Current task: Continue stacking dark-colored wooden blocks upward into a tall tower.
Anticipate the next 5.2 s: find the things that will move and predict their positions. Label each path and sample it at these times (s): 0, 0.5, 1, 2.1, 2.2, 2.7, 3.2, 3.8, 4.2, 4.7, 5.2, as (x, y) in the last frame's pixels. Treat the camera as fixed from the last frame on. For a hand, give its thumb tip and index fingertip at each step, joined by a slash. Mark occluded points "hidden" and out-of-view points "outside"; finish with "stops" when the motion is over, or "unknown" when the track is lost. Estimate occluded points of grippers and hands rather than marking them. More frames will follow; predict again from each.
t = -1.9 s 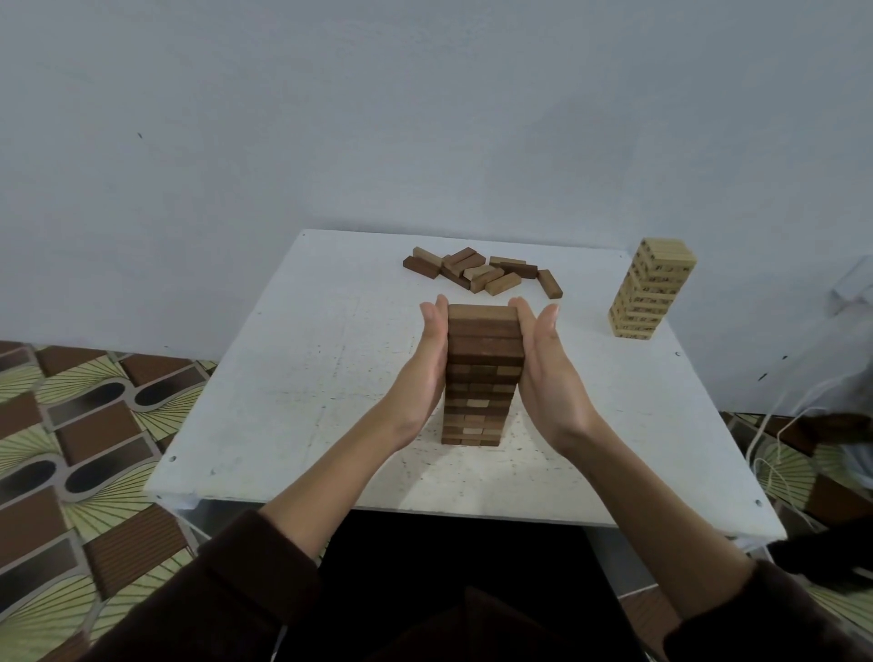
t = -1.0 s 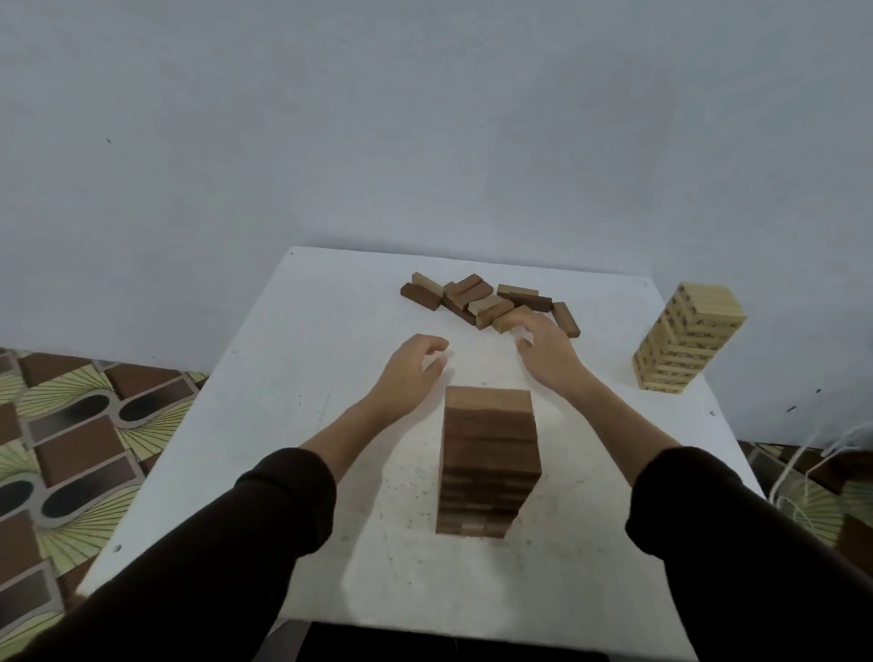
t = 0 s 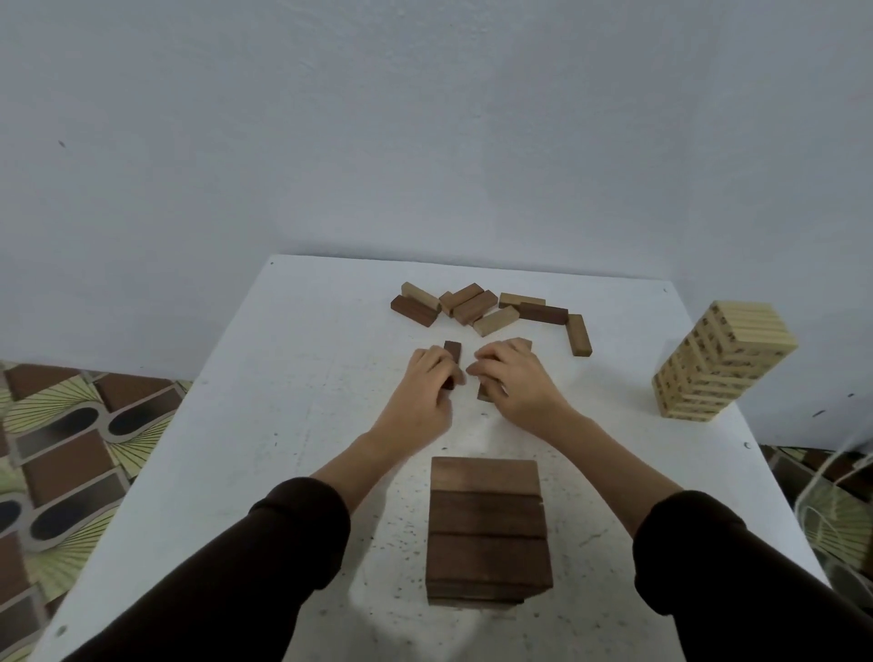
dark brown wooden block: (452, 360) (465, 376) (467, 380) (467, 388) (465, 396) (463, 351) (467, 378) (470, 478) (468, 485) (468, 488) (469, 494)
medium brown wooden block: (486, 390) (490, 376) (486, 383) (485, 391) (484, 399) (488, 356) (506, 388) (511, 494) (509, 499) (508, 503) (509, 510)
tan-brown wooden block: (521, 345) (513, 371) (504, 382) (503, 389) (502, 397) (513, 356) (545, 395) (552, 496) (548, 500) (546, 502) (550, 508)
left hand: (437, 389)/(460, 383) (490, 417)/(465, 329) (485, 415)/(469, 337) (489, 422)/(473, 345) (486, 430)/(474, 352) (483, 391)/(471, 293) (502, 432)/(484, 264) (510, 541)/(500, 364) (508, 549)/(500, 369) (507, 548)/(500, 371) (511, 563)/(496, 378)
right hand: (485, 376)/(473, 374) (493, 401)/(507, 334) (482, 408)/(488, 341) (481, 421)/(484, 346) (484, 428)/(480, 353) (490, 395)/(485, 314) (503, 444)/(501, 308) (507, 549)/(499, 401) (503, 555)/(499, 406) (501, 549)/(501, 414) (505, 570)/(505, 405)

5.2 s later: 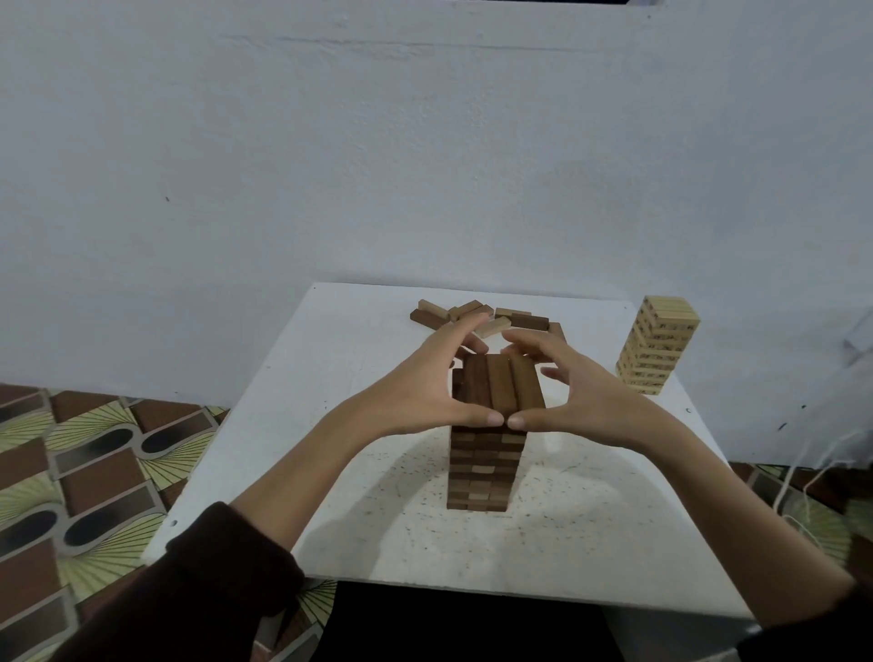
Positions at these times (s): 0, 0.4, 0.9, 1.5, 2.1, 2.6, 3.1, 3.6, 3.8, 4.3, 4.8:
tan-brown wooden block: (527, 382) (518, 481) (518, 481) (518, 481) (518, 481) (518, 481) (519, 481) (529, 440) (545, 356) (518, 385) (515, 388)
left hand: (504, 414)/(492, 312) (501, 413)/(489, 309) (499, 410)/(488, 309) (495, 417)/(486, 312) (483, 418)/(477, 314) (488, 420)/(484, 314) stops
right hand: (500, 420)/(498, 330) (500, 415)/(499, 332) (499, 404)/(495, 319) (495, 411)/(490, 329) (485, 412)/(479, 332) (508, 364)/(501, 317) (516, 496)/(508, 420) (515, 465)/(514, 397) (533, 381)/(542, 315) (510, 416)/(502, 324) (501, 423)/(493, 331)

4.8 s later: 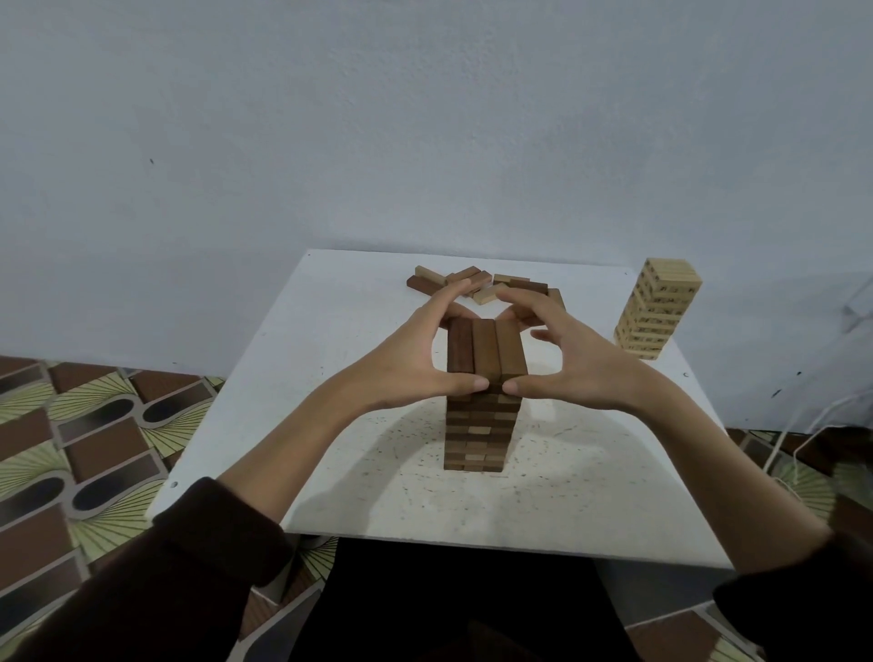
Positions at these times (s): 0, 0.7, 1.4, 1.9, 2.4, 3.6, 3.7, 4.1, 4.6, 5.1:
left hand: (487, 379)/(480, 282) (486, 383)/(469, 278) (420, 277)/(448, 280) (425, 301)/(452, 309) (494, 358)/(446, 292) (497, 385)/(449, 282) (477, 329)/(446, 280) (420, 302)/(449, 306) (430, 305)/(454, 306) (407, 288)/(430, 297)
right hand: (497, 384)/(490, 292) (488, 386)/(486, 295) (532, 291)/(512, 285) unknown

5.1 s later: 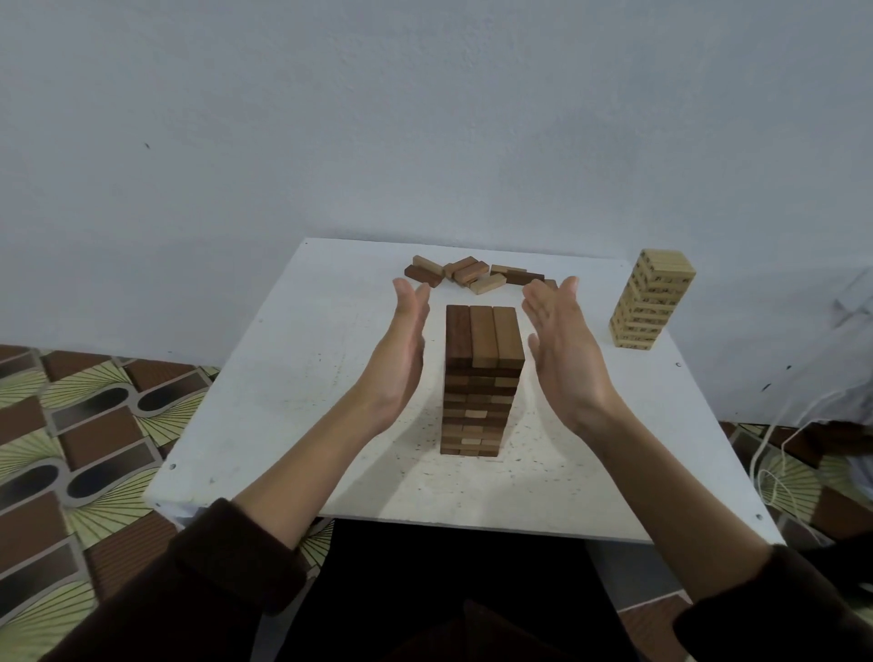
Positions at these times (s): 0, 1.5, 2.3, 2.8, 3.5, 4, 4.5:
dark reddish-brown wooden block: (423, 276) (436, 285) (437, 288) (446, 296) (457, 309) (458, 313) (459, 316)
reddish-brown wooden block: (471, 273) (464, 284) (447, 308) (454, 313) (459, 326) stops
pale beige wooden block: (487, 284) (494, 278) (472, 313) (460, 324) (460, 338) stops
left hand: (406, 270)/(428, 282) (443, 305)/(444, 296) (462, 306)/(453, 282) (468, 312)/(445, 278) (464, 329)/(451, 277) stops
right hand: (551, 285)/(533, 279) (463, 303)/(459, 300) (501, 316)/(471, 306) (462, 321)/(469, 286) (462, 334)/(484, 283) stops

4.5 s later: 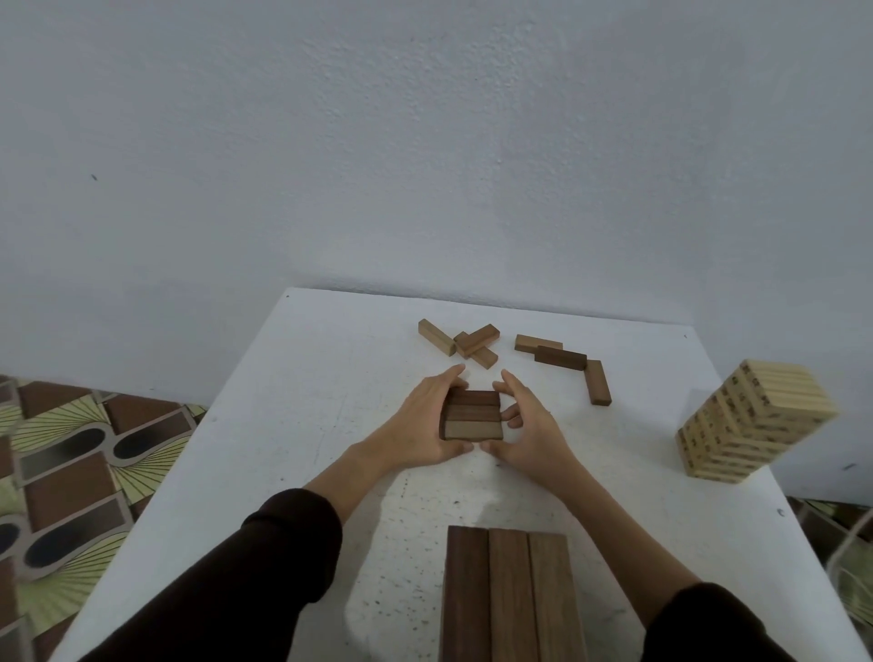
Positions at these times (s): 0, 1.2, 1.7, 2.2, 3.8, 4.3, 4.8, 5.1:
dark reddish-brown wooden block: (473, 397) (505, 336) (527, 452) (520, 569) (516, 562) stops
reddish-brown wooden block: (473, 412) (506, 356) (530, 482) (524, 603) (518, 592) stops
pale beige wooden block: (473, 430) (506, 378) (532, 518) (527, 640) stops
left hand: (476, 444)/(463, 365) (492, 402)/(460, 291) (500, 565)/(473, 356) outside/(474, 462) unknown
right hand: (478, 445)/(503, 373) (513, 401)/(540, 309) (556, 573)/(570, 399) outside/(556, 508) unknown

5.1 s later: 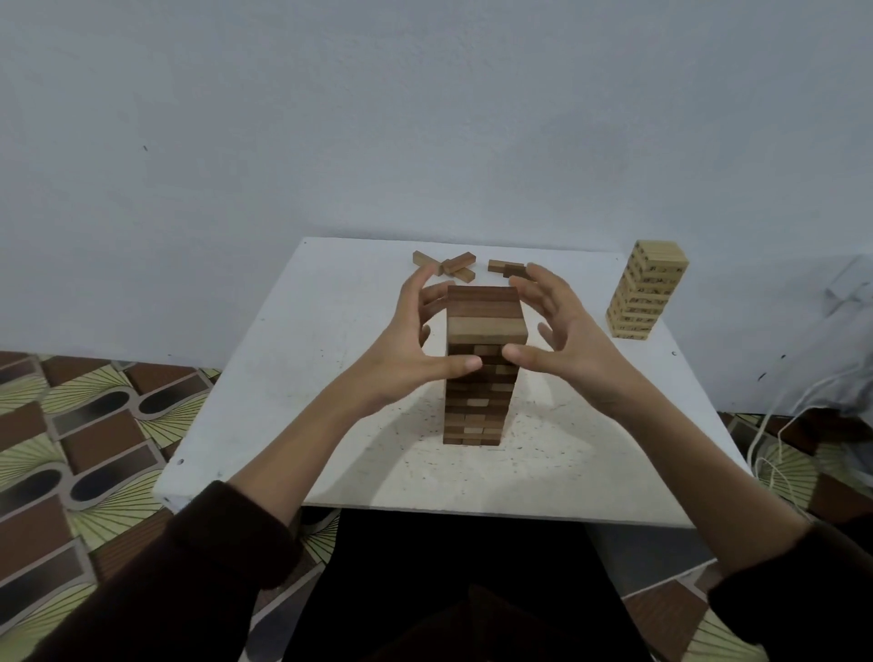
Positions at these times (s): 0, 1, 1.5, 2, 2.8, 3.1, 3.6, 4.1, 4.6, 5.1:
left hand: (488, 364)/(444, 263) (486, 346)/(449, 257) unknown
right hand: (498, 352)/(517, 266) (487, 349)/(501, 257) (532, 290)/(506, 282) (514, 285)/(497, 282) (481, 359)/(511, 262) (484, 361)/(512, 263) (487, 354)/(511, 259) (484, 362)/(506, 263) (482, 363)/(503, 270) (481, 375)/(502, 277)

